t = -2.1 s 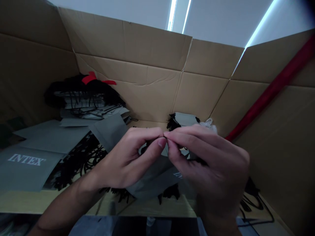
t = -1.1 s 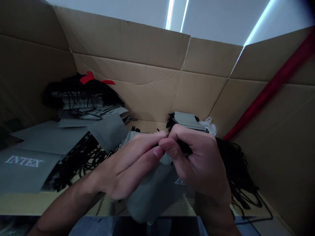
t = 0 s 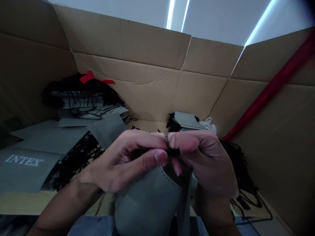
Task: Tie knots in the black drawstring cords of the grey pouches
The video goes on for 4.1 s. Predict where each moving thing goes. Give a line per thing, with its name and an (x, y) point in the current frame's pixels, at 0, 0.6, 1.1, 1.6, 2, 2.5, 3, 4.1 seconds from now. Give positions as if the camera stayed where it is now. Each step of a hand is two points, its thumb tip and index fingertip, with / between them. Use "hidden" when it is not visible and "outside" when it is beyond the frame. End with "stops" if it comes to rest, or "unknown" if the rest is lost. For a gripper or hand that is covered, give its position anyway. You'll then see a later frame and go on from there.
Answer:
grey INTEX pouch with black drawstring: (149, 198) (151, 197) (146, 196) (145, 201) (144, 206) (153, 197) (145, 203) (139, 205)
grey INTEX pouch with black drawstring: (185, 200) (197, 197) (181, 201) (183, 201) (193, 198) (185, 201) (192, 202) (189, 202)
left hand: (177, 157)/(175, 178) (169, 145)/(145, 166) (175, 150)/(156, 170) (176, 153)/(156, 171) (158, 151)/(142, 176) (167, 152)/(169, 171) (162, 140)/(155, 165) (162, 146)/(145, 167)
right hand: (194, 145)/(178, 177) (173, 159)/(176, 146) (152, 160)/(163, 150) (147, 169)/(165, 154) (200, 140)/(179, 151) (160, 142)/(175, 170) (185, 127)/(176, 164) (198, 137)/(178, 170)

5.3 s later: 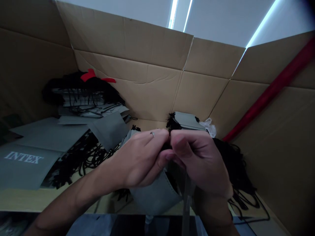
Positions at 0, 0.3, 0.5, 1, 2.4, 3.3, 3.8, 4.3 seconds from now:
grey INTEX pouch with black drawstring: (155, 192) (155, 195) (154, 200) (150, 195) (143, 200) (140, 194) (152, 200) (157, 197)
grey INTEX pouch with black drawstring: (188, 200) (183, 200) (190, 200) (194, 197) (196, 198) (185, 199) (190, 195) (195, 191)
left hand: (180, 155)/(164, 159) (170, 150)/(164, 160) (170, 153)/(163, 165) (167, 142)/(157, 167) (164, 139)/(152, 163) (164, 132)/(148, 153) (178, 140)/(169, 148) (175, 139)/(177, 149)
right hand: (173, 140)/(175, 168) (162, 138)/(176, 164) (165, 139)/(175, 166) (185, 126)/(185, 155) (178, 137)/(171, 127) (173, 132)/(172, 132) unknown

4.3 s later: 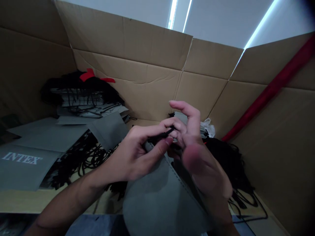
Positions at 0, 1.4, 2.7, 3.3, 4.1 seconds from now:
grey INTEX pouch with black drawstring: (158, 197) (135, 181) (133, 177) (141, 180) (141, 162)
grey INTEX pouch with black drawstring: (196, 190) (171, 174) (166, 169) (171, 174) (168, 177)
left hand: (175, 139)/(177, 149) (163, 131)/(156, 133) (167, 132)/(156, 128) (180, 136)/(166, 130) (158, 120)/(150, 130)
right hand: (178, 147)/(168, 104) (173, 147)/(180, 143) (164, 146)/(171, 138) (154, 151)/(164, 142) (169, 140)/(176, 124)

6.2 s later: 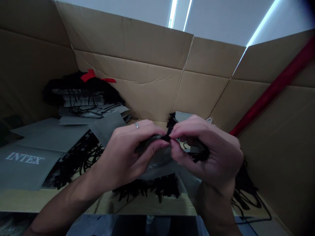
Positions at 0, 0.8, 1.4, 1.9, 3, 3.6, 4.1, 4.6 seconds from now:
grey INTEX pouch with black drawstring: (157, 164) (157, 167) (158, 171) (159, 172) (139, 192) (150, 183) (144, 186) (139, 192)
grey INTEX pouch with black drawstring: (190, 180) (188, 180) (174, 179) (185, 180) (175, 180) (175, 182) (174, 182) (170, 188)
left hand: (166, 141)/(168, 141) (160, 142)/(169, 148) (167, 162)/(174, 160) (164, 157)/(164, 158) (163, 146)/(152, 149) (161, 160)/(169, 160) (162, 172)/(164, 168) (160, 145)/(140, 153)
right hand: (174, 140)/(173, 145) (170, 141)/(169, 139) (170, 141)/(173, 140) (168, 143)/(170, 141) (168, 145)/(170, 143) (163, 151)/(164, 144) (166, 151)/(165, 147) (166, 148)/(169, 147)

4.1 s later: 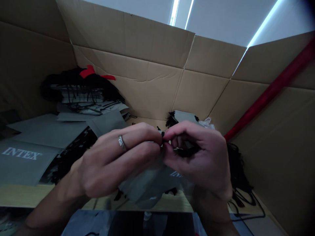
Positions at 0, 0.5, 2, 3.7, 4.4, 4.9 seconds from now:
grey INTEX pouch with black drawstring: (143, 182) (137, 187) (154, 166) (144, 177) (149, 176) (155, 177)
grey INTEX pouch with black drawstring: (172, 178) (168, 184) (179, 181) (170, 172) (172, 173) (175, 171)
left hand: (160, 168)/(162, 165) (159, 142)/(139, 149) (163, 136)/(171, 135) (154, 146)/(159, 159) unknown
right hand: (164, 149)/(164, 145) (164, 145)/(168, 144) (172, 133)/(177, 131) (169, 141)/(169, 141) (172, 137)/(174, 138) (171, 135)/(174, 138)

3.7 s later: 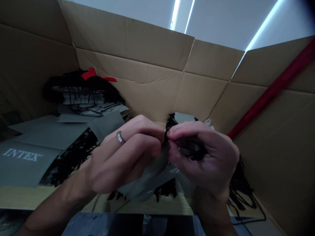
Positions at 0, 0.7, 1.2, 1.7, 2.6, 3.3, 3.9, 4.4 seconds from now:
grey INTEX pouch with black drawstring: (145, 178) (150, 178) (155, 178) (154, 173) (143, 180) (148, 176) (155, 181) (145, 183)
grey INTEX pouch with black drawstring: (170, 174) (172, 174) (175, 172) (174, 170) (170, 179) (171, 177) (180, 187) (177, 186)
right hand: (169, 143)/(169, 143) (173, 139)/(174, 140) (171, 137)/(174, 140) (170, 136)/(172, 141) (173, 137)/(176, 143) (171, 141)/(175, 141) (161, 158)/(168, 155) (155, 161)/(163, 152)

